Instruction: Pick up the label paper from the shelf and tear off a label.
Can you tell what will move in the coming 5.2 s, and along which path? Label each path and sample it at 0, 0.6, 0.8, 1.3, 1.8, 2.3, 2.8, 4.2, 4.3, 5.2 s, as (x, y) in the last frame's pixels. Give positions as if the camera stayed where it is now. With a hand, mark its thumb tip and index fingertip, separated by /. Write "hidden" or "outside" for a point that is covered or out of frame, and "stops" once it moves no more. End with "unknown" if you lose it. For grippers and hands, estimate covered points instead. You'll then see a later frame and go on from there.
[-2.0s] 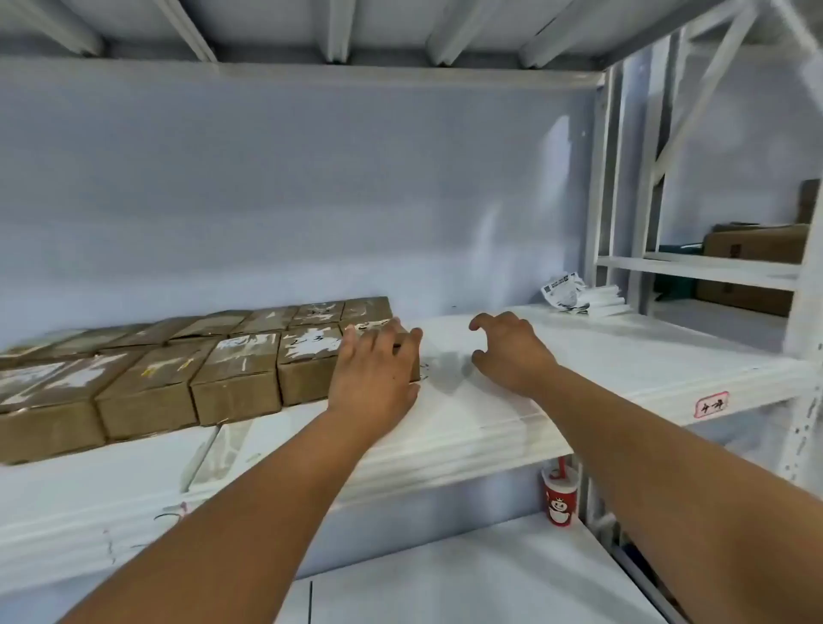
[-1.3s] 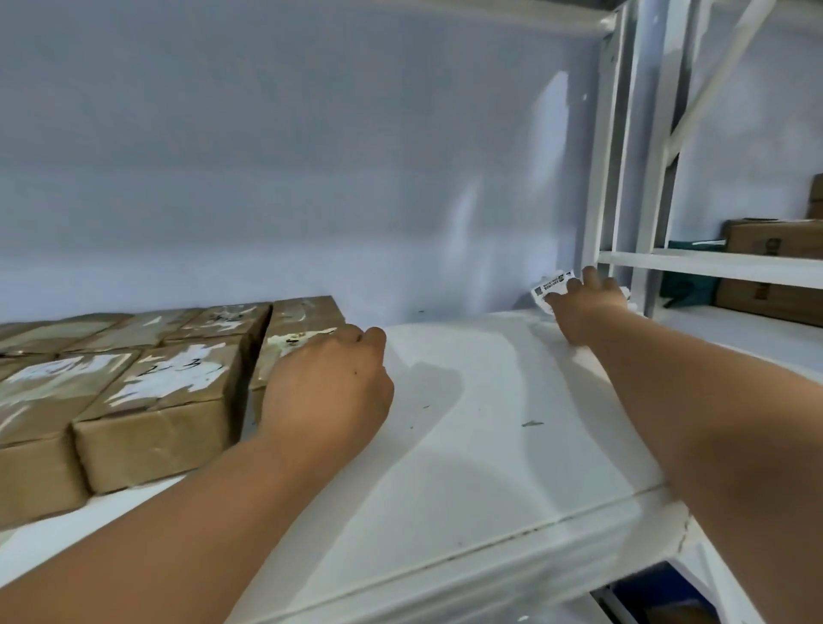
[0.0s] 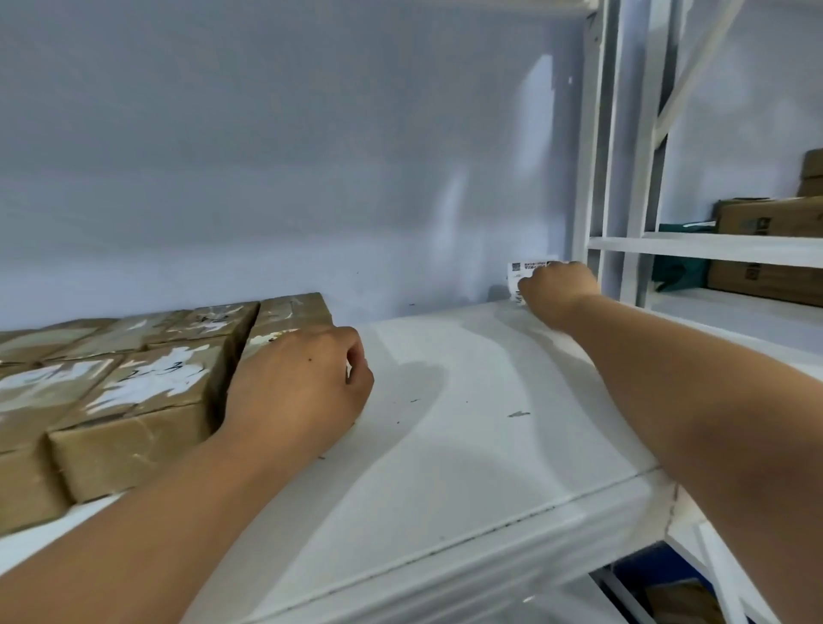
stack of white shipping labels: (530, 279) (381, 344) (391, 352) (392, 346) (383, 357) (411, 365) (412, 367) (527, 352) stops
small taped cardboard box: (267, 355) (273, 370) (275, 374) (277, 384) (274, 400) (272, 429) stops
white printed shipping label: hidden hidden hidden hidden hidden (407, 333) (404, 339) (358, 252) (352, 250) (355, 313)
left hand: (357, 351)/(358, 363) (370, 375)/(329, 347) (351, 404)/(344, 349) (363, 436)/(368, 362) (349, 425)/(304, 421) (377, 364)/(393, 335) (379, 357)/(389, 353) (349, 283)/(337, 307) (345, 272)/(333, 313) (293, 296)/(296, 290)
right hand: (544, 286)/(531, 284) (412, 359)/(405, 315) (405, 392)/(415, 334) (413, 379)/(424, 357) (431, 368)/(416, 382) (445, 352)/(430, 368) (439, 336)/(437, 365) (399, 271)/(416, 277) (398, 227)/(382, 262) (407, 291)/(430, 286)

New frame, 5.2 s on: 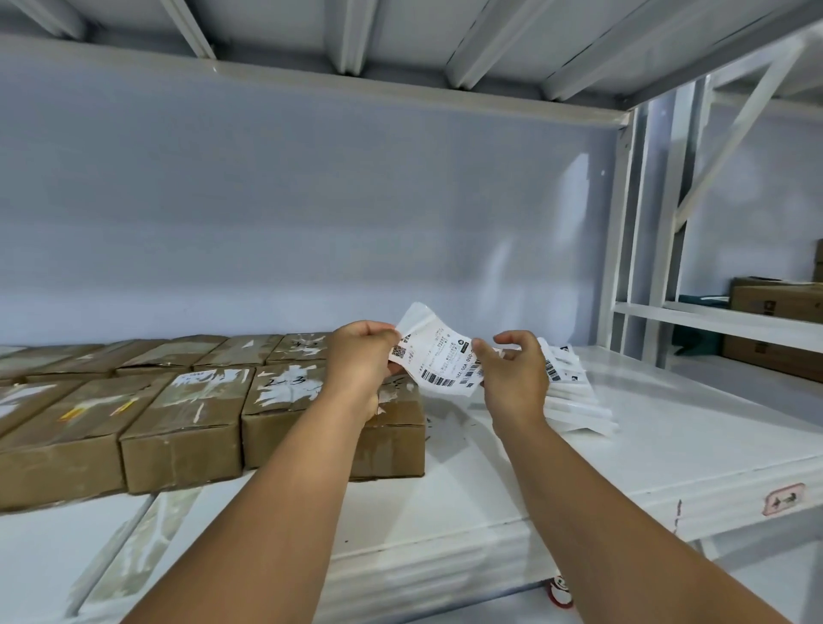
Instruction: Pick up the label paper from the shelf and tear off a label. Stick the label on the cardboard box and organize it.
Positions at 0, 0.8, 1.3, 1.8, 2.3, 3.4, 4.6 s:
white printed shipping label: (436, 352) (462, 329) (457, 323) (522, 344) (501, 334) (536, 352) (537, 325)
translucent label backing paper: hidden hidden (402, 307) (353, 279) (315, 311) hidden hidden
left hand: (392, 336)/(399, 332) (431, 336)/(433, 347) (373, 317)/(375, 318) (353, 302)/(351, 290) (310, 364)/(316, 331) (513, 403)/(522, 388) (510, 330)/(505, 337)
right hand: (475, 339)/(492, 337) (443, 333)/(443, 354) (477, 337)/(474, 357) (529, 357)/(518, 353) (466, 340)/(456, 352) (546, 353)/(536, 352) (534, 363)/(511, 328)

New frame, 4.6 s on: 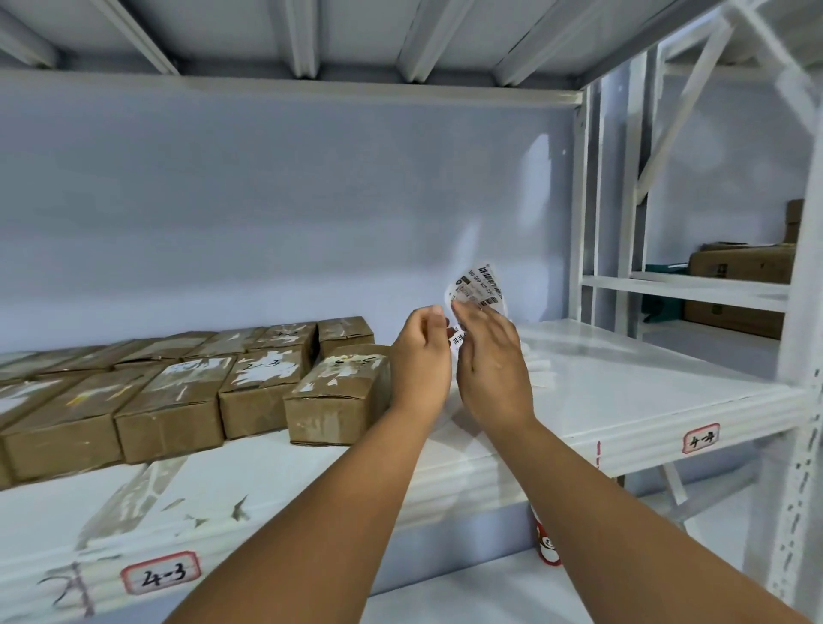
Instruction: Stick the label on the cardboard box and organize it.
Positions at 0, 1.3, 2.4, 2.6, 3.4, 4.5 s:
small taped cardboard box: (339, 396) (346, 402) (358, 410) stops
white printed shipping label: (475, 299) (376, 329) (360, 346) (366, 333) (355, 346) (354, 351)
left hand: (446, 304)/(450, 312) (332, 378)/(327, 371) (325, 381)/(341, 349) (325, 380)/(337, 347) (324, 377)/(327, 379) (321, 388)/(328, 392)
right hand: (471, 332)/(456, 303) (376, 344)/(373, 330) (372, 356)/(363, 339) (385, 349)/(375, 325) (368, 360)/(360, 343) (356, 372)/(348, 352)

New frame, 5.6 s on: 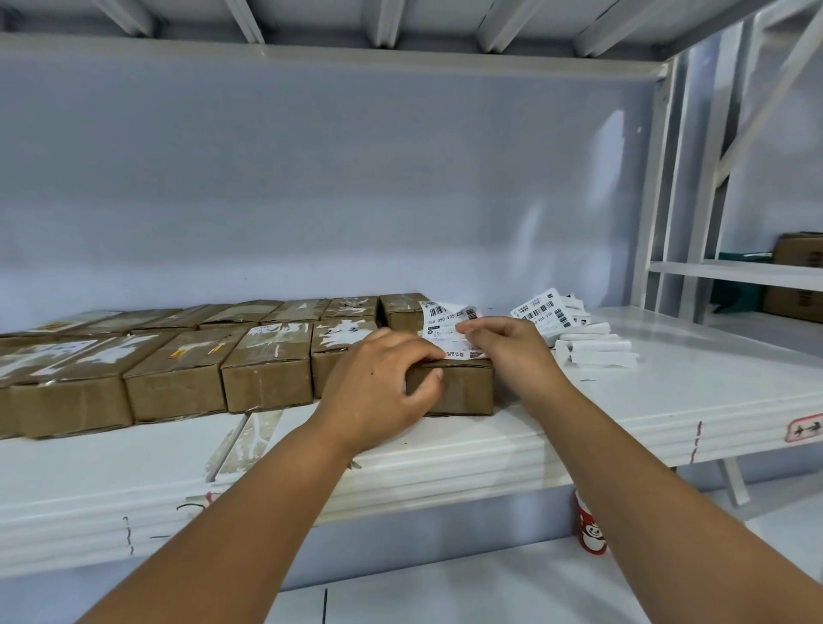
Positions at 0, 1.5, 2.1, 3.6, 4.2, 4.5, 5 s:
white printed shipping label: (451, 331) (455, 337) (458, 345) (456, 350) (462, 348) stops
left hand: (441, 366)/(444, 357) (436, 347)/(428, 317) (428, 352)/(446, 352) (414, 319)/(417, 352) (429, 314)/(427, 339) (425, 324)/(426, 344) (427, 330)/(429, 339)
right hand: (463, 328)/(453, 327) (477, 327)/(461, 317) (482, 334)/(459, 324) (472, 336)/(462, 332) (488, 314)/(479, 328) (513, 294)/(495, 295) (493, 341)/(484, 351)

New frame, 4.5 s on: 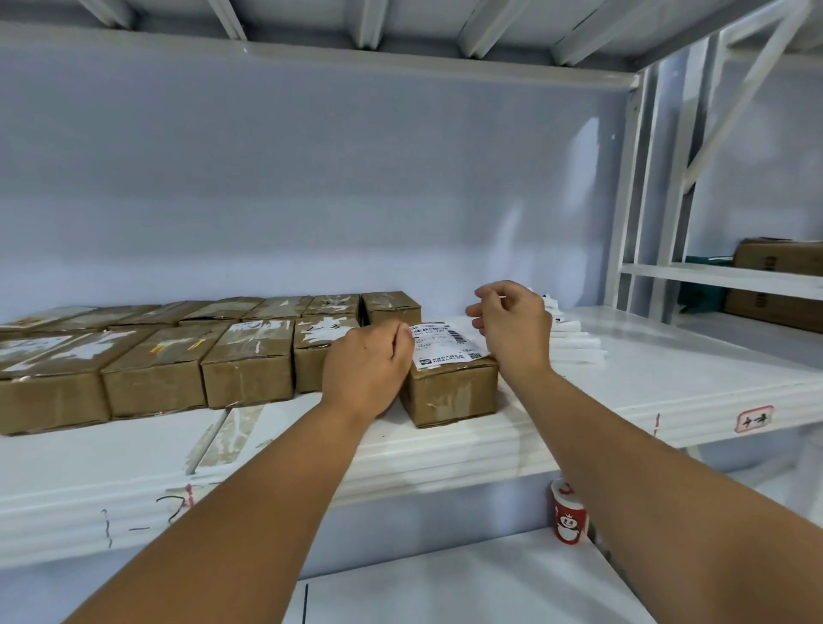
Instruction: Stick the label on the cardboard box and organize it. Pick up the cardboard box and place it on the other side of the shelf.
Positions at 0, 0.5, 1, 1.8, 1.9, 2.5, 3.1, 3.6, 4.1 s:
small taped cardboard box: (449, 376) (446, 373) (440, 372) (446, 371) (447, 371) (452, 334) (597, 267) (599, 309) (586, 307)
white printed shipping label: (444, 344) (441, 340) (441, 339) (443, 341) (443, 340) (451, 311) (605, 251) (603, 292) (589, 293)
left hand: (403, 321)/(405, 340) (406, 327)/(408, 336) (408, 327)/(408, 340) (407, 334)/(411, 341) (409, 336)/(411, 343) (396, 339)/(406, 309) (498, 316)/(505, 301) (487, 326)/(493, 314) (486, 326)/(497, 321)
right hand: (489, 293)/(471, 293) (468, 338)/(460, 348) (454, 352)/(453, 328) (434, 365)/(469, 347) (430, 386)/(476, 338) (436, 368)/(481, 306) (584, 292)/(637, 253) (596, 313)/(623, 291) (575, 322)/(617, 287)

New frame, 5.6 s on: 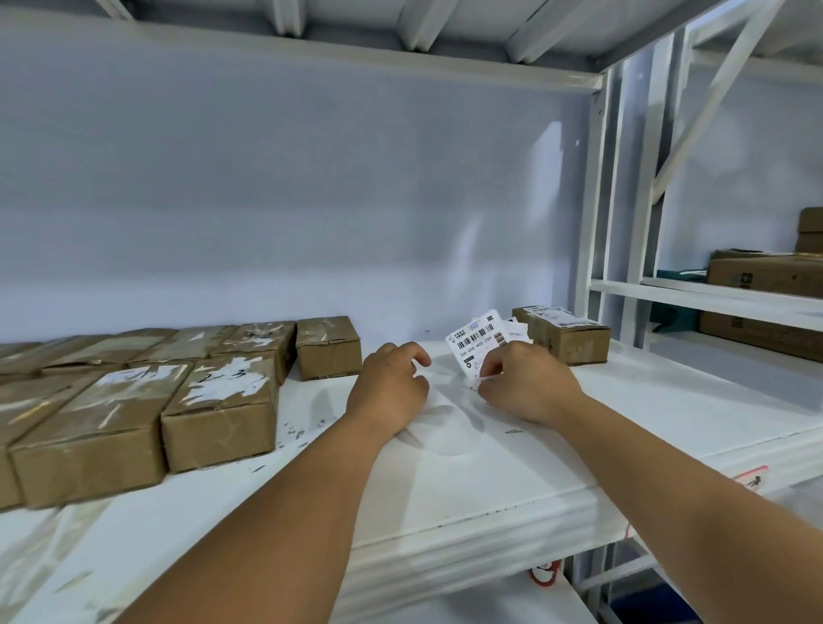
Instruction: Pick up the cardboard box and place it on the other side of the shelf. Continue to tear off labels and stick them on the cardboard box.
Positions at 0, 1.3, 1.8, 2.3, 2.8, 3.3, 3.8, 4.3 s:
stack of white shipping labels: (489, 345) (500, 350) (502, 360) (500, 370) stops
white printed shipping label: (476, 342) (483, 352) (470, 353) (436, 321) (444, 340) (429, 314) (439, 312) (419, 331)
left hand: (413, 374)/(430, 361) (458, 375)/(461, 370) (455, 356)/(471, 346) (407, 330)/(417, 324) (421, 318)/(425, 312) (382, 276)/(406, 292) (353, 360)/(340, 321) (363, 359)/(362, 337)
right hand: (488, 380)/(483, 382) (462, 380)/(500, 353) (472, 376)/(503, 340) (472, 385)/(498, 333) (520, 331)/(504, 352) (443, 323)/(433, 311) (443, 329)/(454, 317) (428, 338)/(424, 338)

